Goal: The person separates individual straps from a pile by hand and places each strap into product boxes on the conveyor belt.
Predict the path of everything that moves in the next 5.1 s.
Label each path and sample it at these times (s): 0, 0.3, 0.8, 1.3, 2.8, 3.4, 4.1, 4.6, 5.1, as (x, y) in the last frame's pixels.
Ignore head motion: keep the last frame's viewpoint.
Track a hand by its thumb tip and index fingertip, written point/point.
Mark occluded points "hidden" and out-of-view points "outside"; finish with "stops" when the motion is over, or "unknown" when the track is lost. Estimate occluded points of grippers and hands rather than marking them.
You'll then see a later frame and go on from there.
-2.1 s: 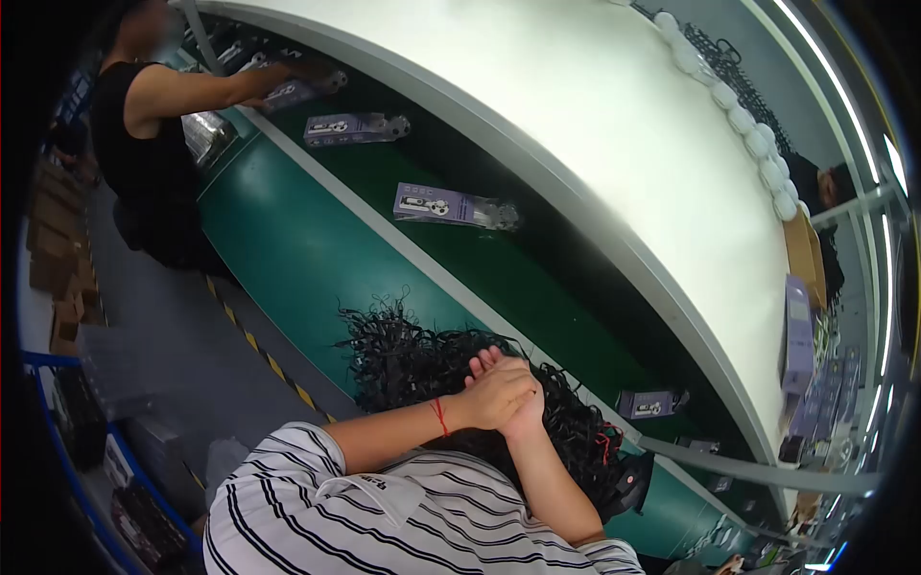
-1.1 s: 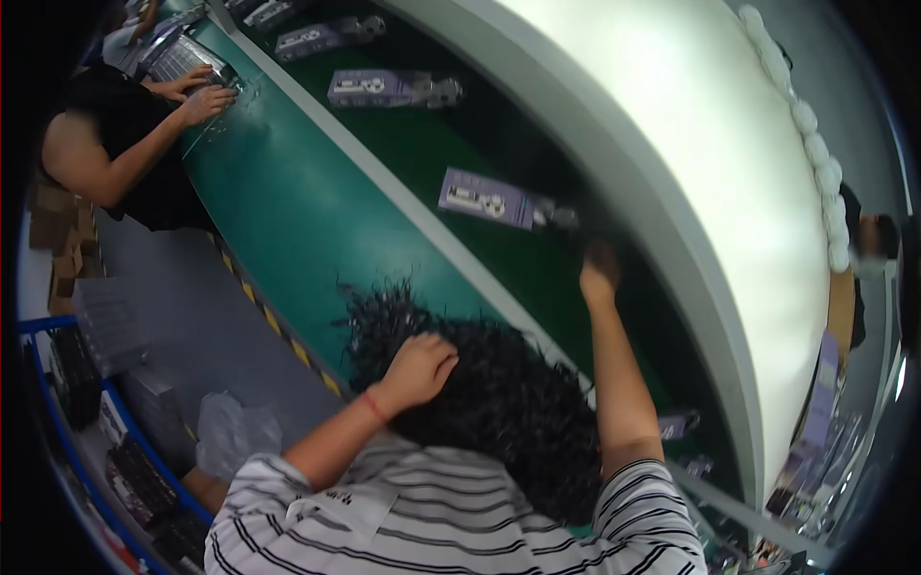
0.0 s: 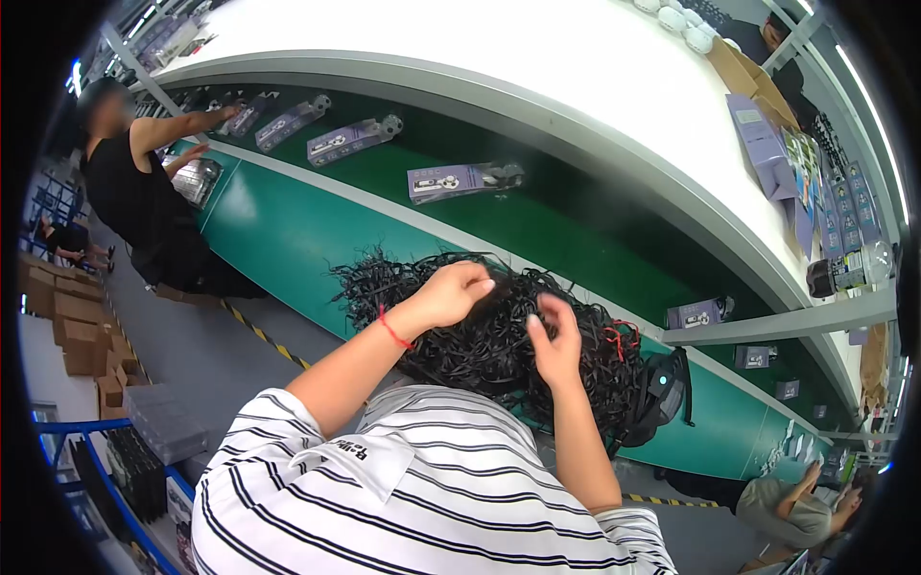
black strap: (504, 287) (461, 240) (392, 309) (538, 184) (437, 144) (459, 146) (459, 146) hidden hidden
black strap: hidden hidden hidden hidden hidden hidden (453, 270) (310, 180) (376, 232)
left hand: (489, 283)/(482, 286) (342, 101)/(371, 126) (164, 141)/(180, 137) (459, 234)/(475, 219) (330, 254)/(329, 249) (352, 252)/(353, 248) (432, 270)/(437, 266) (166, 96)/(172, 106) (228, 195)/(242, 190)
right hand: (532, 315)/(542, 300) (472, 295)/(464, 297) (603, 282)/(595, 299) (514, 160)/(490, 170) (406, 118)/(412, 121) (460, 196)/(463, 196) (503, 319)/(504, 312) (376, 260)/(374, 273) (372, 171)/(371, 189)

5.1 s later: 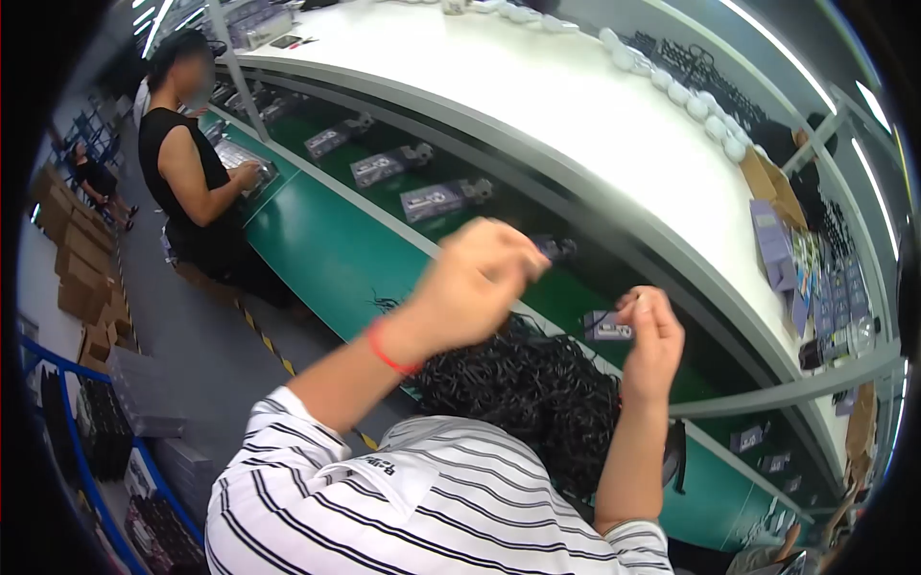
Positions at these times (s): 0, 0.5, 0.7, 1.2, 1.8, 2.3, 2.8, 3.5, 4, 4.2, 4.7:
black strap: (583, 325) (534, 323) (517, 307) (500, 237) (490, 197) (496, 200) (496, 200) hidden hidden hidden hidden
black strap: hidden hidden hidden hidden hidden hidden hidden (364, 191) (415, 211) (432, 210) (397, 254)
left hand: (524, 258)/(533, 259) (516, 331)/(516, 344) (493, 281)/(495, 286) (479, 245)/(483, 240) (414, 270)/(415, 263) (407, 265)/(409, 259) (448, 274)/(455, 266) (250, 72)/(256, 70) (419, 185)/(425, 196) (420, 200)/(420, 210) (375, 220)/(373, 239)
right hand: (640, 298)/(623, 304) (575, 261)/(561, 288) (552, 279)/(539, 303) (497, 242)/(478, 240) (483, 183)/(488, 181) (472, 190)/(480, 176) (525, 304)/(531, 297) (465, 274)/(467, 288) (420, 183)/(422, 203) (433, 195)/(432, 213) (432, 265)/(429, 270)

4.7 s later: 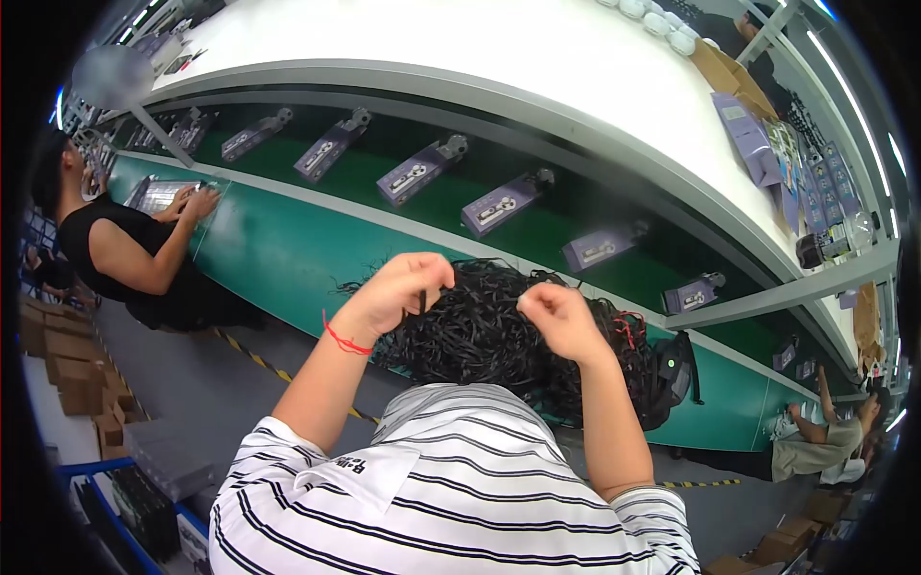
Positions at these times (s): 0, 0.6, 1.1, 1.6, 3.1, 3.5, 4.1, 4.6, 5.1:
black strap: (482, 296) (441, 273) hidden hidden hidden hidden hidden hidden hidden
black strap: hidden hidden hidden hidden (435, 246) (336, 151) (414, 182) (359, 217) (401, 182)
left hand: (440, 257)/(444, 284) (404, 247)/(411, 248) (395, 277)/(393, 266) (347, 263)/(348, 260) (391, 228)/(394, 223) (183, 92)/(194, 92) (296, 147)/(305, 150) (302, 202)/(309, 195) (297, 204)/(294, 201)
right hand: (532, 301)/(521, 303) (460, 254)/(443, 277) (457, 121)/(450, 127) (431, 132)/(430, 120) (428, 237)/(429, 236) (390, 191)/(390, 212) (361, 181)/(374, 200) (314, 241)/(339, 181) (353, 125)/(346, 146)

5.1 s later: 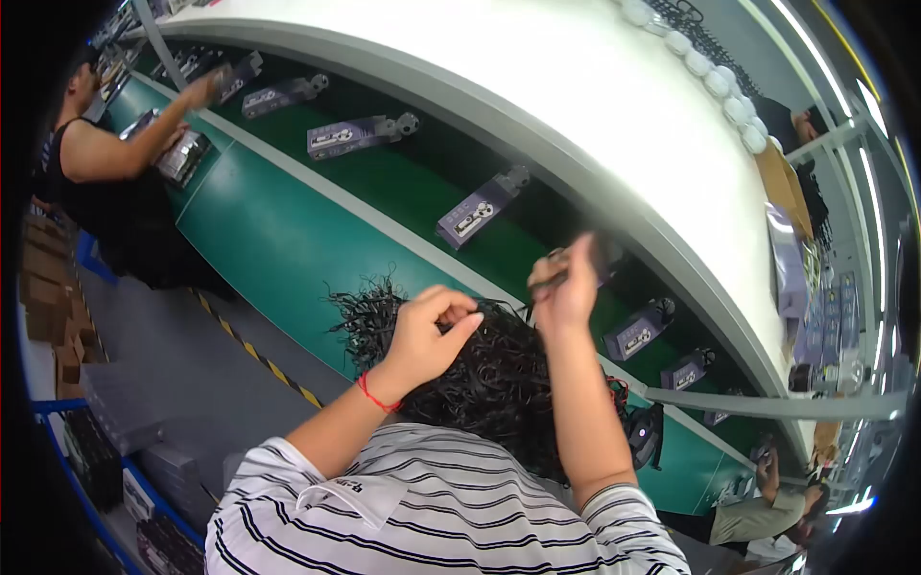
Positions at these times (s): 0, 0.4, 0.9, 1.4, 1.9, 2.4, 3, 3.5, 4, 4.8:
black strap: (550, 277) (532, 222) (520, 188) (526, 185) (526, 185) (526, 185) hidden hidden hidden hidden
black strap: hidden hidden hidden hidden hidden (472, 352) (463, 290) (409, 242) (399, 182) (391, 128)
left hand: (472, 320)/(469, 314) (377, 342)/(376, 344) (358, 311)/(357, 313) (384, 290)/(384, 287) (476, 341)/(476, 331) (476, 363)/(467, 351) (483, 291)/(491, 311) (368, 273)/(365, 268) (311, 235)/(310, 230) (317, 231)/(320, 227)
right hand: (583, 235)/(563, 259) (531, 152)/(527, 157) (508, 174)/(515, 175) (543, 236)/(546, 234) (532, 372)/(533, 371) (551, 381)/(550, 380) (494, 369)/(455, 350) (429, 215)/(408, 229) (399, 116)/(404, 116) (421, 190)/(423, 192)

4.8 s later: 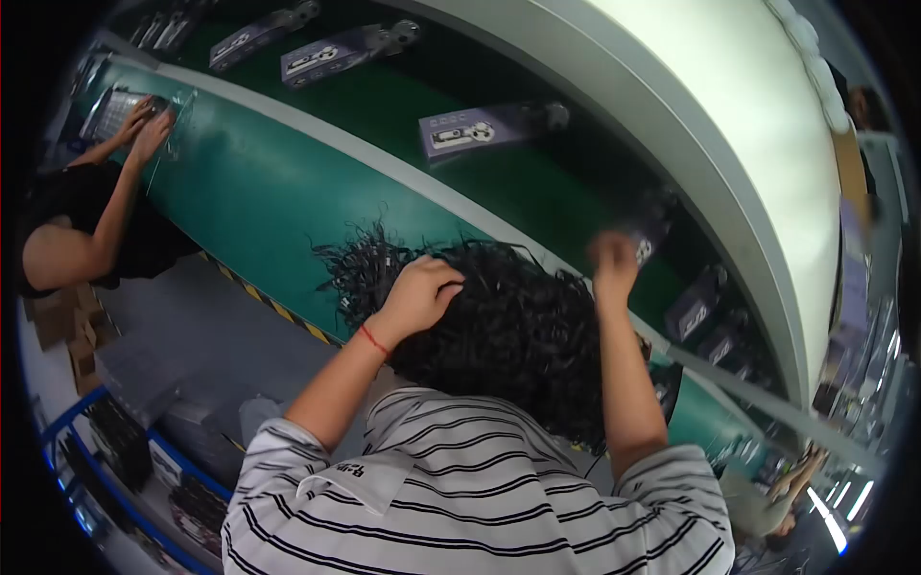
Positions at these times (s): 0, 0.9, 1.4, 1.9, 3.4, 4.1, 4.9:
black strap: hidden (584, 344) (491, 340) (521, 269) (400, 49) (400, 49) hidden
black strap: hidden hidden hidden hidden hidden (373, 204) (210, 181)
left hand: (456, 289)/(458, 282) (644, 516)/(642, 506) outside (496, 330)/(519, 295) (251, 219)/(255, 218) (341, 214)/(339, 207) unknown
right hand: (602, 236)/(601, 234) (598, 485)/(578, 454) (632, 442)/(601, 458) (546, 304)/(519, 315) (419, 46)/(431, 36) (418, 320)/(419, 315) (280, 315)/(288, 332)

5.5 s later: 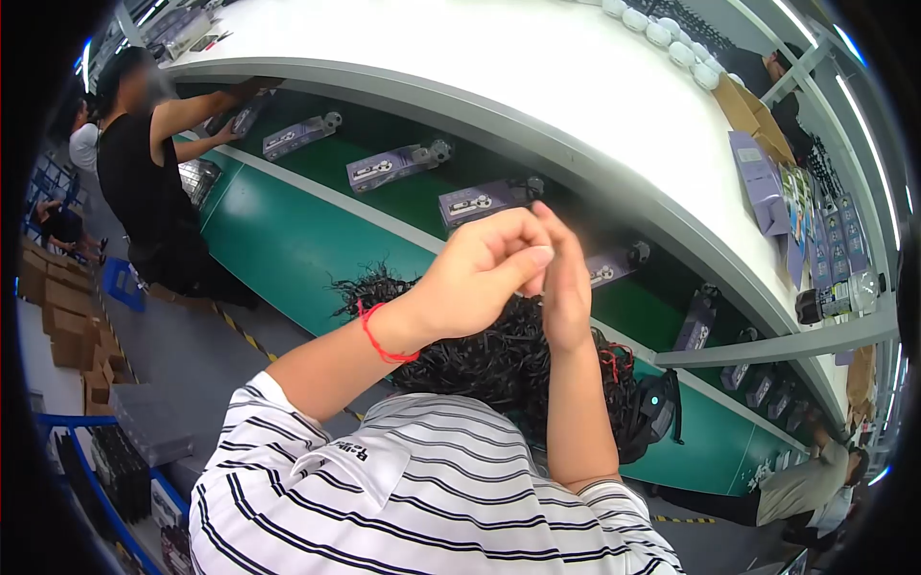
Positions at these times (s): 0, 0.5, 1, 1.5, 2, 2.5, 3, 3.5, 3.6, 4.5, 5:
black strap: (467, 261) (457, 268) (477, 229) (456, 191) (444, 170) (459, 167) (459, 167) hidden hidden hidden hidden
black strap: hidden hidden hidden hidden hidden hidden (383, 249) (326, 190) (306, 173) (342, 215) (364, 214)
left hand: (545, 246)/(543, 254) (345, 143)/(346, 150) (432, 191)/(442, 193) (338, 244)/(342, 248) (340, 255)/(344, 258) (351, 245)/(350, 245) (380, 253)/(379, 251) (295, 129)/(301, 128) (236, 100)/(238, 95) (342, 173)/(338, 178) (287, 203)/(292, 193)
right hand: (566, 250)/(540, 256) (532, 308)/(528, 327) (449, 157)/(431, 180) (439, 110)/(435, 109) (413, 145)/(415, 147) (462, 226)/(461, 227) (457, 309)/(455, 308) (345, 211)/(341, 212) (368, 217)/(363, 230) (364, 205)/(350, 220) (457, 247)/(452, 269)

